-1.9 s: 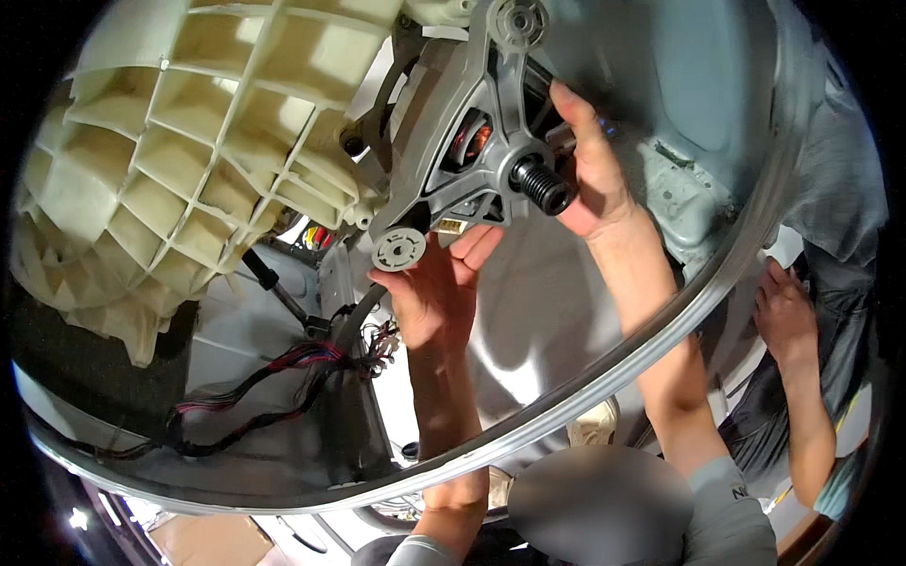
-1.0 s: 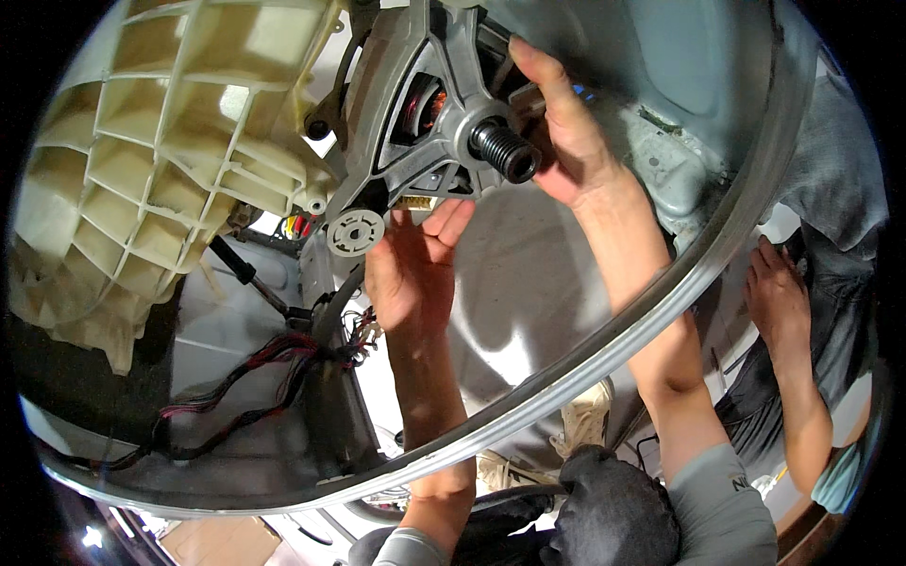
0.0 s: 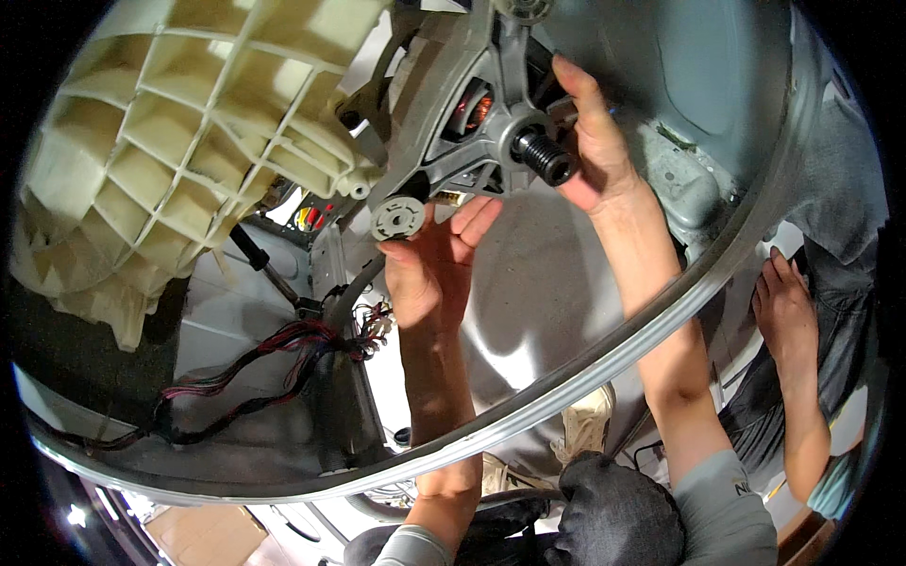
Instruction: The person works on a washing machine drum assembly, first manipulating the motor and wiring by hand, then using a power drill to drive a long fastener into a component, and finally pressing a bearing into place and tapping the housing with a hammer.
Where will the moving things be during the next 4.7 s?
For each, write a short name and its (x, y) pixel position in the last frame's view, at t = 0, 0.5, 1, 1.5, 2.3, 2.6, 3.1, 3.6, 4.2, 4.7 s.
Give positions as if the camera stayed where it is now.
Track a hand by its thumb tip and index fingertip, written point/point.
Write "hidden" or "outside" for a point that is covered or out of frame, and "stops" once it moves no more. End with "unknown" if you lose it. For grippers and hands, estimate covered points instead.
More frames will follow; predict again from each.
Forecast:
gray metal washing machine motor: (467, 96) (458, 96) (459, 98) (469, 102) (491, 128) (499, 155) (513, 167) (500, 147) (489, 144) (489, 144)
left hand: (373, 251)/(432, 186) (356, 250)/(415, 183) (356, 248)/(424, 188) (369, 242)/(417, 173) (377, 277)/(429, 191) (405, 296)/(445, 213) (424, 307)/(444, 221) (412, 302)/(406, 212) (423, 286)/(428, 217) (427, 299)/(437, 232)
right hand: (553, 60)/(510, 82) (547, 63)/(502, 82) (543, 63)/(499, 73) (564, 65)/(509, 76) (587, 90)/(535, 79) (603, 129)/(556, 120) (612, 158)/(567, 145) (611, 150)/(562, 129) (595, 127)/(542, 108) (595, 127)/(542, 116)

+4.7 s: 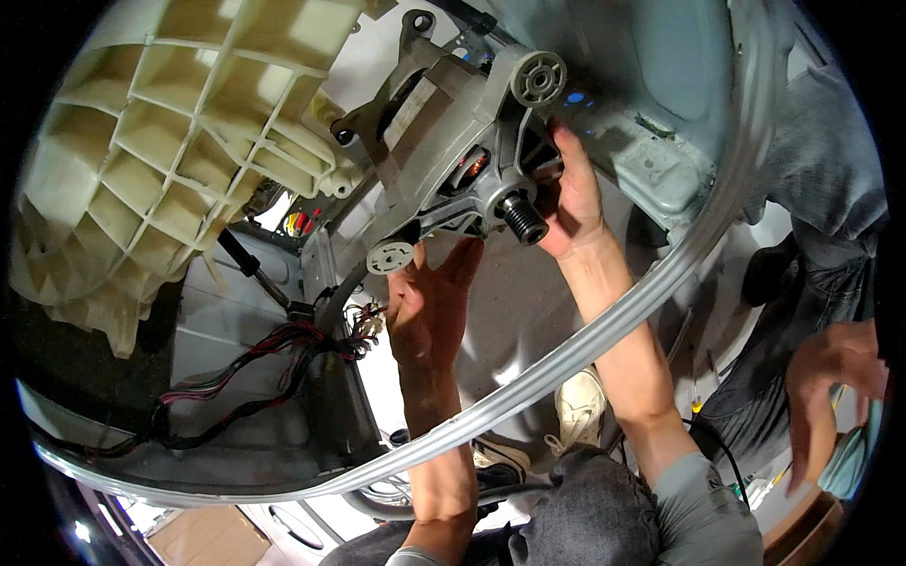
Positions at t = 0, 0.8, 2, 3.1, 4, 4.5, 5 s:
gray metal washing machine motor: (456, 141) (470, 186) (493, 240) (498, 242) (468, 190) (447, 127) (443, 111)
left hand: (401, 296)/(409, 231) (425, 316)/(424, 259) (468, 321)/(459, 285) (457, 282)/(477, 271) (409, 290)/(427, 262) (378, 268)/(388, 204) (372, 249)/(377, 186)
right hand: (561, 118)/(509, 111) (562, 169)/(520, 169) (564, 227)/(529, 228) (547, 212)/(509, 227) (555, 152)/(515, 151) (538, 67)/(489, 77) (536, 59)/(487, 67)

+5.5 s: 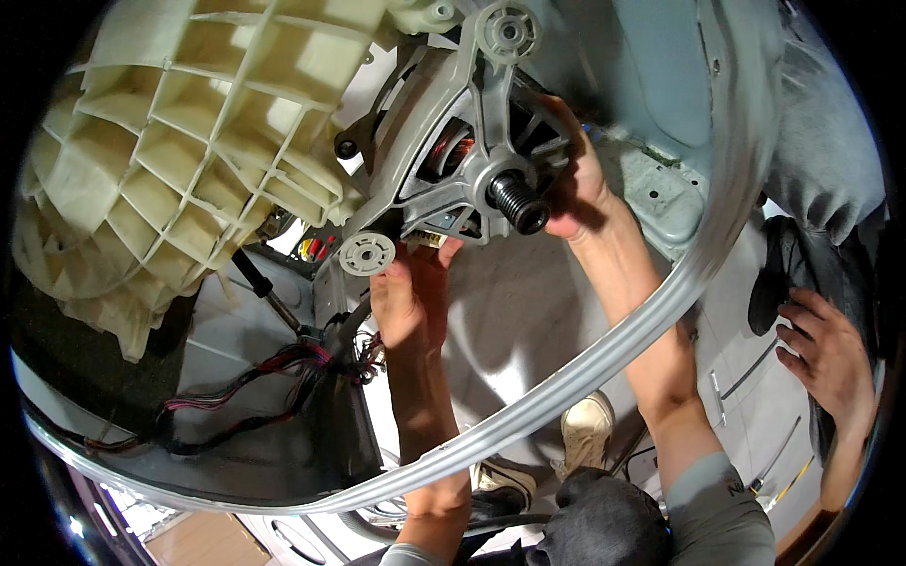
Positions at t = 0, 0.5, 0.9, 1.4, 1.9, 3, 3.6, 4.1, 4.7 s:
gray metal washing machine motor: (453, 141) (437, 137) (441, 130) (444, 128) (435, 128) (450, 136) (436, 139) (454, 135) (448, 144)
left hand: (386, 261)/(396, 209) (371, 268)/(382, 209) (365, 260)/(381, 206) (367, 259)/(380, 199) (362, 259)/(383, 206) (383, 249)/(386, 216) (375, 260)/(377, 220) (384, 255)/(389, 216) (381, 260)/(387, 223)
right hand: (549, 102)/(503, 102) (527, 86)/(483, 102) (535, 89)/(486, 99) (535, 79)/(486, 96) (528, 75)/(475, 100) (530, 96)/(491, 107) (519, 83)/(474, 100) (530, 75)/(481, 97) (521, 93)/(479, 107)

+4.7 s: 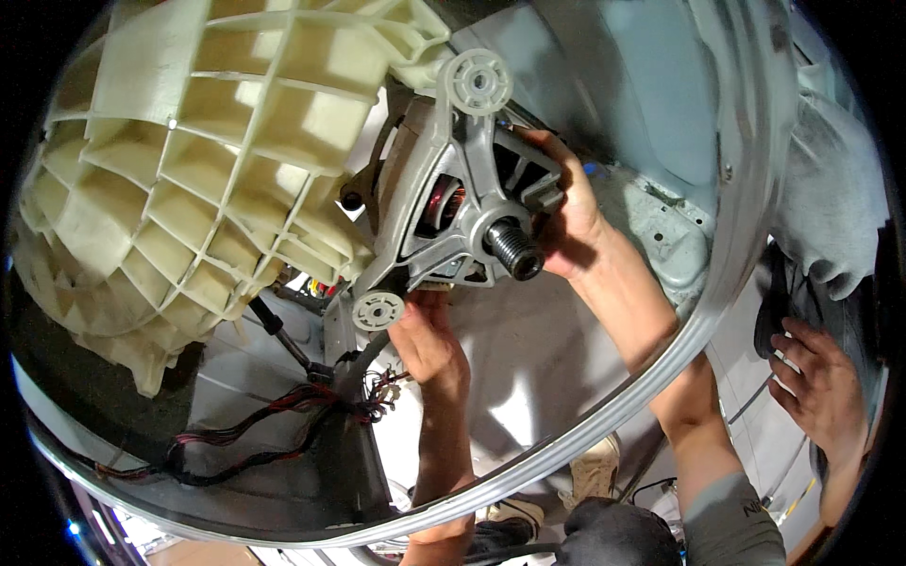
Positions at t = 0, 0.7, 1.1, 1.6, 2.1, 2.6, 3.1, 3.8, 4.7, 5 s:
gray metal washing machine motor: (456, 192) (448, 188) (433, 172) (418, 175) (419, 178) (435, 167) (424, 182) (429, 174) (408, 190) (422, 179)
left hand: (389, 308)/(395, 269) (393, 302)/(394, 267) (377, 280)/(395, 247) (384, 274)/(372, 248) (387, 257)/(320, 233) (370, 250)/(322, 225) (379, 253)/(332, 227) (379, 247)/(328, 227) (293, 277)/(298, 249) (263, 279)/(279, 229)
right hand: (528, 138)/(486, 153) (528, 123)/(484, 142) (512, 118)/(461, 147) (489, 124)/(452, 150) (528, 124)/(481, 138) (561, 88)/(532, 83) (439, 85)/(430, 93) (455, 248)/(455, 200) (456, 220)/(470, 181) (452, 221)/(468, 179)

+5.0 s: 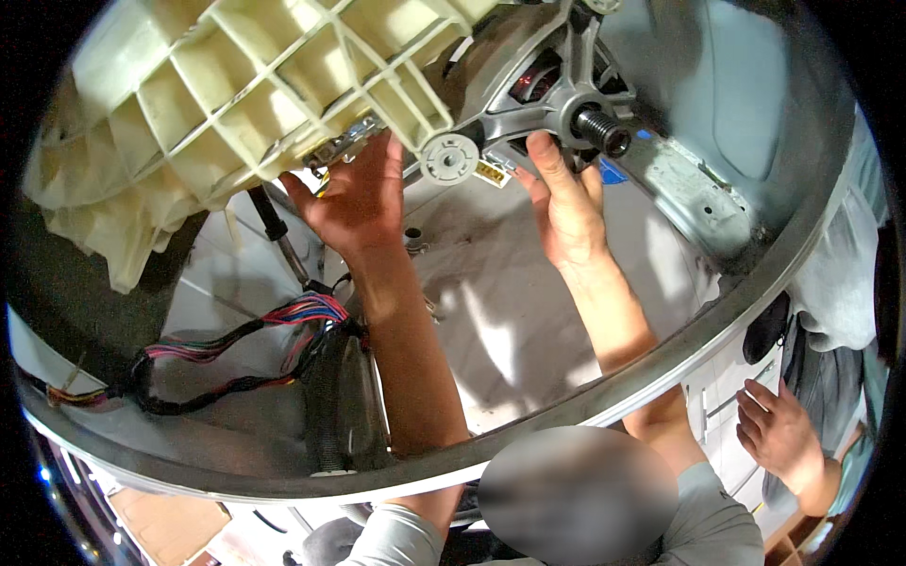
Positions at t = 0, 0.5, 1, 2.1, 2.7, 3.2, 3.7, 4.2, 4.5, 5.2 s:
gray metal washing machine motor: (538, 82) (547, 82) (539, 81) (542, 93) (545, 102) (545, 102) (545, 102) (581, 91) (579, 90) (493, 125)
left hand: (273, 178)/(308, 119) (273, 168)/(307, 118) (472, 188)/(450, 144) (565, 351)/(554, 332) outside/(497, 550) unknown
right hand: (534, 141)/(542, 107) (522, 136)/(542, 104) (522, 131)/(543, 101) (631, 150)/(609, 88) (607, 226)/(580, 231) (614, 283)/(624, 253) (702, 98)/(701, 7) outside/(598, 29) outside/(604, 36) (499, 156)/(483, 51)

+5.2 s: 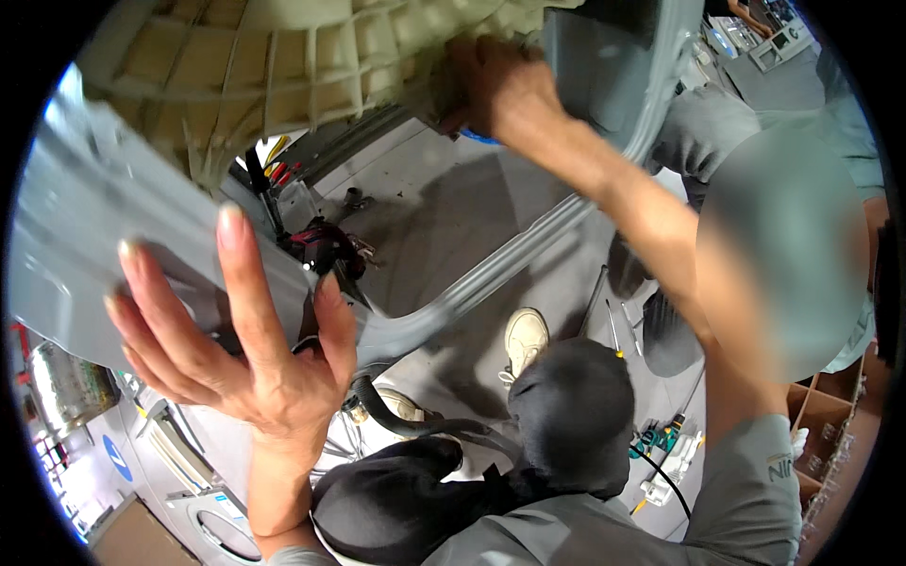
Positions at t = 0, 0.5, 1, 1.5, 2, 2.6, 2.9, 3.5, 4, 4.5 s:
gray metal washing machine motor: (450, 96) (542, 91) (542, 91) (542, 91) (542, 91) (542, 91) (542, 91) (542, 91) (542, 91) hidden
left hand: (321, 272)/(230, 206) (295, 402)/(183, 291) unknown
right hand: (452, 114)/(456, 54) (504, 418)/(514, 369) outside outside unknown

